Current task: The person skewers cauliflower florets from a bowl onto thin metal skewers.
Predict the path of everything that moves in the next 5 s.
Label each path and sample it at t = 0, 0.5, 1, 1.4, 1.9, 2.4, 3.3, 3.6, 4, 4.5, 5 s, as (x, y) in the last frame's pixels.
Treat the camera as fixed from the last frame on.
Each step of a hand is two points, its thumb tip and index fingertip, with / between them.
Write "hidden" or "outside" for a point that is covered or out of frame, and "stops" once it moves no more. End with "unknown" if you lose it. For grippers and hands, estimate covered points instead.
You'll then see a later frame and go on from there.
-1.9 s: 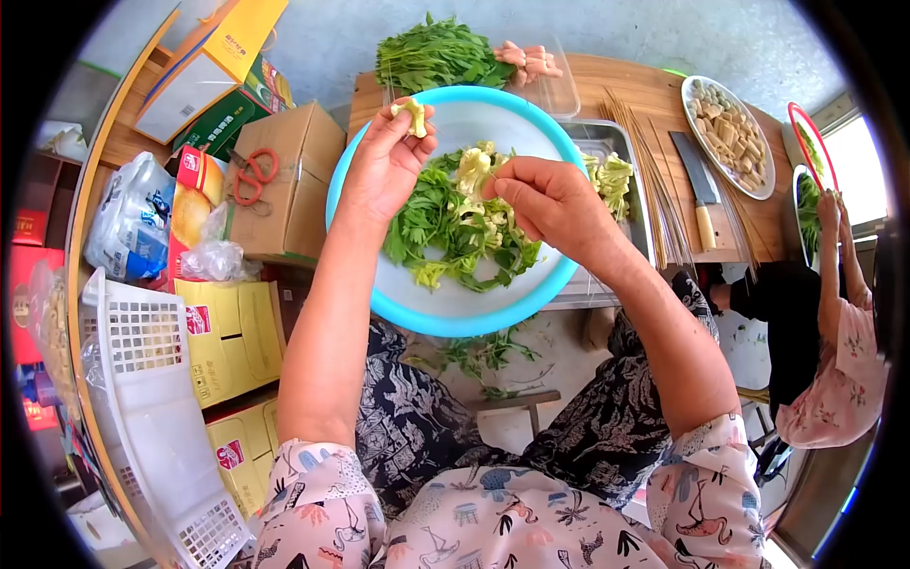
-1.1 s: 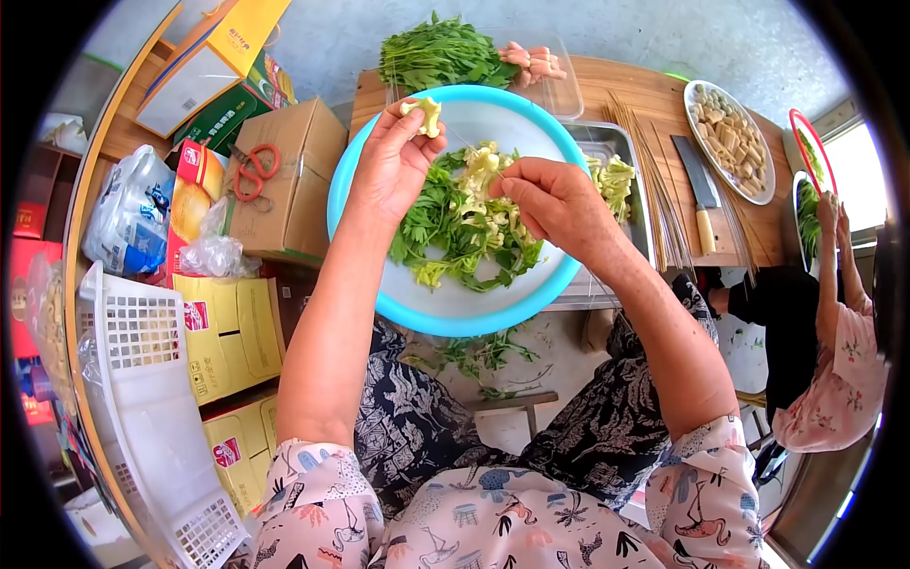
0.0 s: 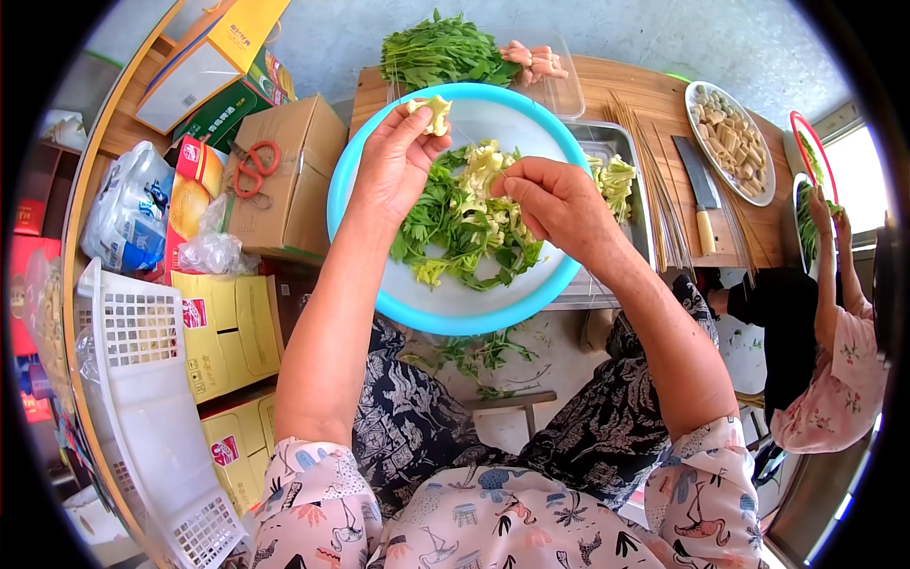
cauliflower floret: (434, 114) (438, 116) (441, 119) (447, 121) (451, 125) (441, 126) (449, 130) (454, 129) (448, 129) (448, 128) (457, 136)
left hand: (423, 111)/(425, 107) (430, 114)/(428, 111) (435, 117)/(435, 113) (438, 121)/(441, 114) (444, 122)/(448, 117) (424, 113)/(429, 111) (420, 105)/(454, 109) (439, 113)/(460, 127) (438, 111)/(450, 136) (444, 116)/(454, 117) (455, 126)/(467, 129)

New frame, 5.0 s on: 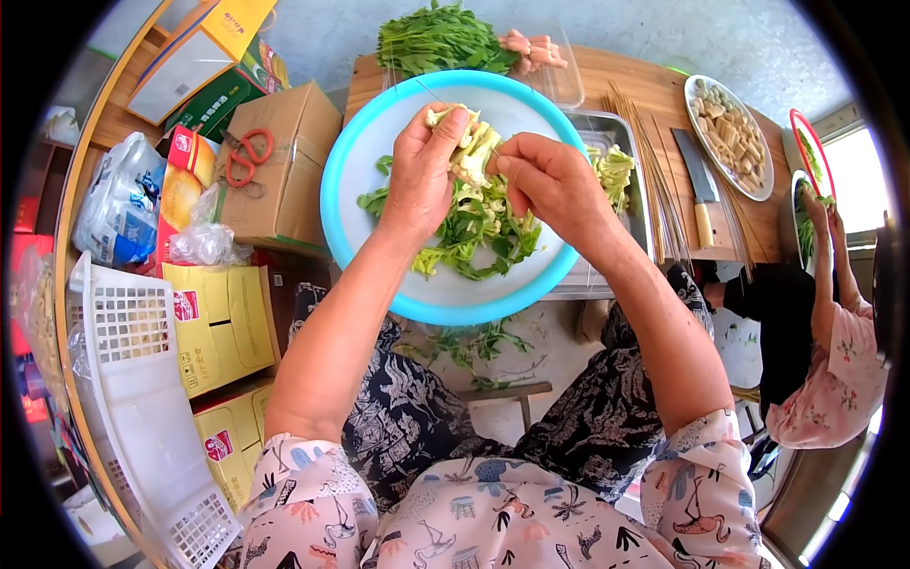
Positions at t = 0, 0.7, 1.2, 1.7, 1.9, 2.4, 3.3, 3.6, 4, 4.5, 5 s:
thin metal skewer with cauliflower: (483, 156) (550, 99) (560, 95) (540, 116) (508, 134) (493, 153) (493, 155) (494, 156) (494, 158) (487, 151) (539, 108)
cauliflower floret: (455, 121) (539, 62) (549, 58) (519, 80) (483, 104) (467, 130) (466, 131) (468, 132) (468, 134) (467, 128) (524, 74)
cauliflower floret: hidden hidden hidden (467, 124) (439, 118) (416, 116) (413, 117) (416, 119) (419, 121) (441, 124) (504, 65)
left hand: (454, 110)/(465, 114) (525, 200)/(537, 192) (540, 205)/(544, 194) (464, 105)/(472, 96) (432, 95)/(442, 92) (407, 95)/(419, 96) (407, 95)/(421, 93) (412, 99)/(422, 95) (419, 104)/(428, 100) (424, 101)/(440, 101) (508, 172)/(513, 168)
right hand: (506, 162)/(499, 176) (568, 113)/(555, 124) (582, 114)/(566, 124) (562, 133)/(555, 146) (535, 148)/(530, 161) (519, 164)/(520, 171) (518, 163)/(516, 172) (521, 165)/(519, 174) (522, 165)/(517, 174) (511, 160)/(507, 175) (561, 119)/(547, 129)

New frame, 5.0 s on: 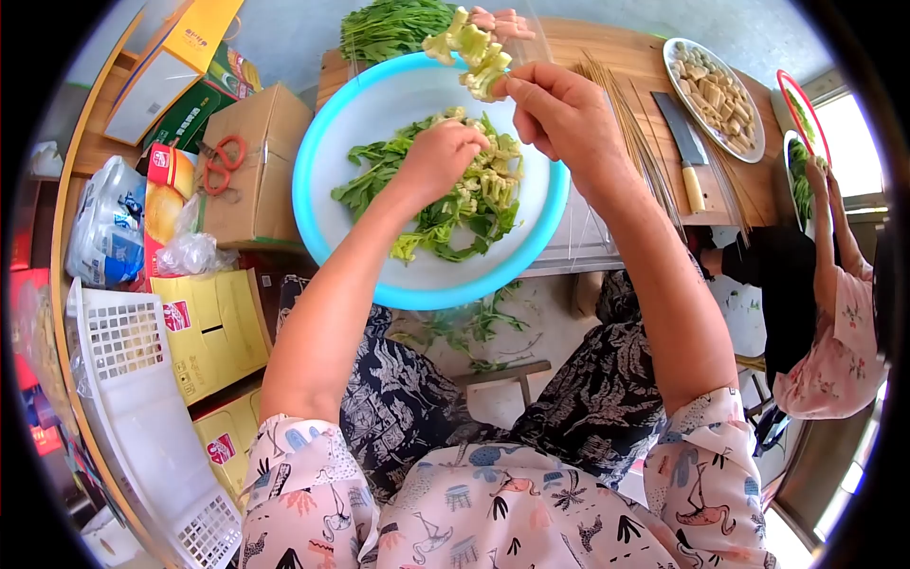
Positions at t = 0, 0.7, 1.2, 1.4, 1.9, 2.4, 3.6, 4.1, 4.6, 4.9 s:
thin metal skewer with cauliflower: (488, 77) (494, 75) (471, 99) (460, 123) (454, 129) (456, 131) (454, 134) (444, 135) stops
cauliflower floret: (468, 44) (480, 38) (448, 74) (434, 104) (430, 110) (432, 112) (430, 116) hidden hidden hidden
cauliflower floret: (445, 38) (459, 35) (425, 72) (413, 102) (407, 110) stops
cauliflower floret: hidden hidden (396, 96) (379, 98) (371, 100) (373, 99) (380, 108) (393, 110) (385, 112) (381, 114)
left hand: (475, 149)/(481, 144) (483, 157)/(479, 151) (390, 94)/(393, 83) (370, 88)/(378, 81) (360, 87)/(373, 83) (360, 85)/(376, 78) (371, 94)/(382, 93) (382, 98)/(395, 92) (382, 104)/(389, 96) (376, 99)/(385, 94)
right hand: (512, 86)/(499, 97) (522, 90)/(512, 101) (501, 111)/(498, 124) (490, 131)/(492, 136) (486, 139)/(487, 143) (485, 140)/(488, 142) (483, 139)/(480, 147) (468, 142)/(464, 156) (476, 145)/(474, 152) (493, 140)/(487, 147)

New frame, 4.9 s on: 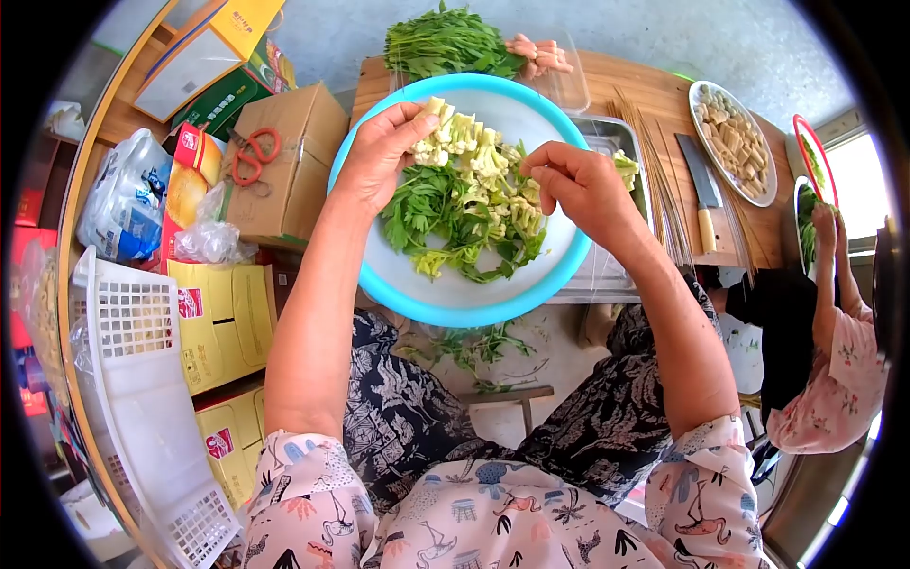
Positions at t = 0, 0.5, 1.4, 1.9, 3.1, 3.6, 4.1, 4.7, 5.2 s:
thin metal skewer with cauliflower: (492, 156) (648, 116) (616, 189) (614, 186) (615, 195) (615, 195) (615, 195) hidden hidden
cauliflower floret: (434, 131) (628, 75) hidden hidden hidden hidden hidden hidden hidden
thin metal skewer: hidden hidden hidden hidden hidden (688, 199) (675, 232) (586, 315) (516, 250)
left hand: (432, 116)/(439, 111) (439, 115)/(446, 115) (481, 146)/(488, 146) (495, 160)/(500, 158) (511, 173)/(512, 171) (509, 179)/(509, 177) (510, 181)/(511, 177) (478, 127)/(491, 128) (492, 138)/(505, 144)
right hand: (540, 171)/(533, 177) (667, 153)/(652, 151) (632, 216)/(624, 219) (633, 214)/(630, 222) (682, 232)/(681, 235) (671, 236)/(674, 237) (671, 233)/(670, 239) (593, 311)/(590, 307) (511, 209)/(505, 210)

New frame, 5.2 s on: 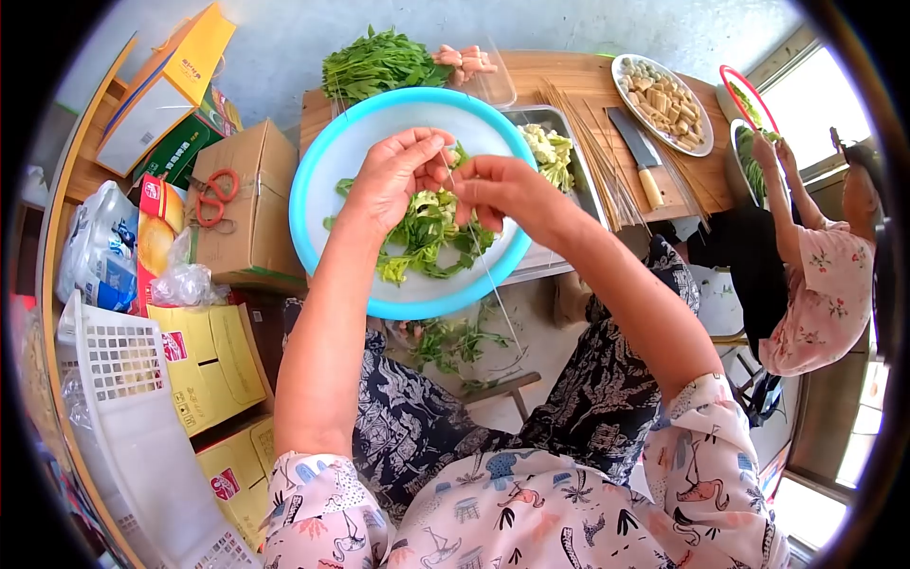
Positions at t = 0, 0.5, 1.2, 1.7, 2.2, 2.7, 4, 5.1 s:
thin metal skewer: (472, 228) (550, 146) (547, 117) (478, 147) (469, 159) (464, 165) (457, 174) (489, 132)
cauliflower floret: hidden hidden (455, 144) (417, 133) (415, 139) (410, 140) (417, 158) (476, 126)
left hand: (433, 135)/(445, 139) (471, 169)/(470, 167) (447, 146)/(453, 136) (409, 120)/(420, 116) (406, 131)/(411, 123) (402, 133)/(407, 125) (408, 149)/(416, 144) (439, 190)/(445, 182)
right hand: (460, 190)/(456, 195) (548, 88)/(533, 93) (545, 95)/(528, 105) (491, 148)/(477, 155) (480, 162)/(463, 165) (476, 166)/(460, 169) (473, 179)/(459, 181) (497, 130)/(489, 145)

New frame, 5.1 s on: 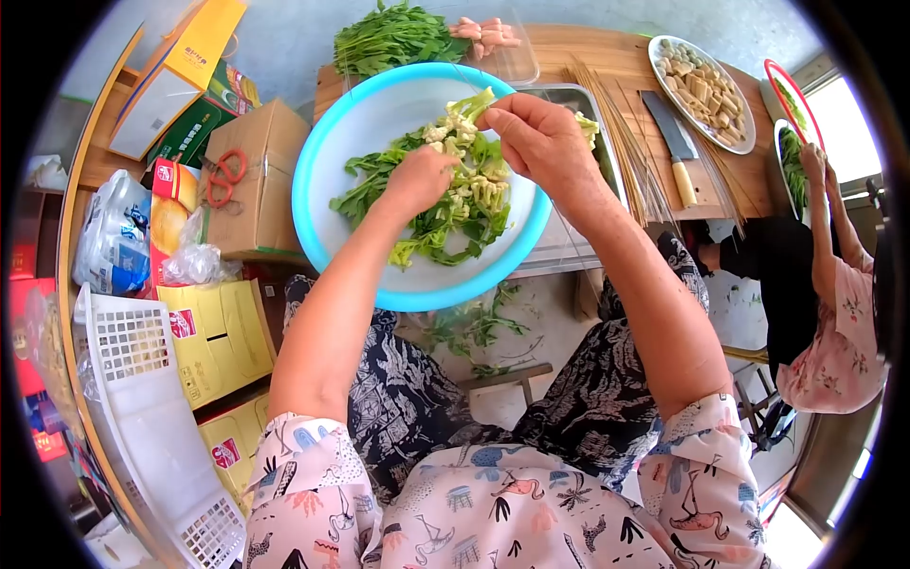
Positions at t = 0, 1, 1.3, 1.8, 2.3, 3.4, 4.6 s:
thin metal skewer: (483, 118) (460, 157) (458, 158) (460, 159) (459, 160) (454, 163) (454, 146)
cauliflower floret: (468, 111) (448, 146) (448, 148) (449, 148) (448, 150) (443, 152) (445, 137)
cauliflower floret: hidden (398, 118) (407, 122) (408, 122) (408, 123) (421, 141) (433, 133)
left hand: (447, 174)/(455, 164) (384, 113)/(398, 111) (392, 117)/(403, 118) unknown
right hand: (491, 116)/(484, 132) (468, 157)/(474, 163) (466, 159)/(472, 164) (464, 161)/(470, 166) (465, 158)/(469, 164) (462, 160)/(465, 170) (463, 145)/(464, 157)

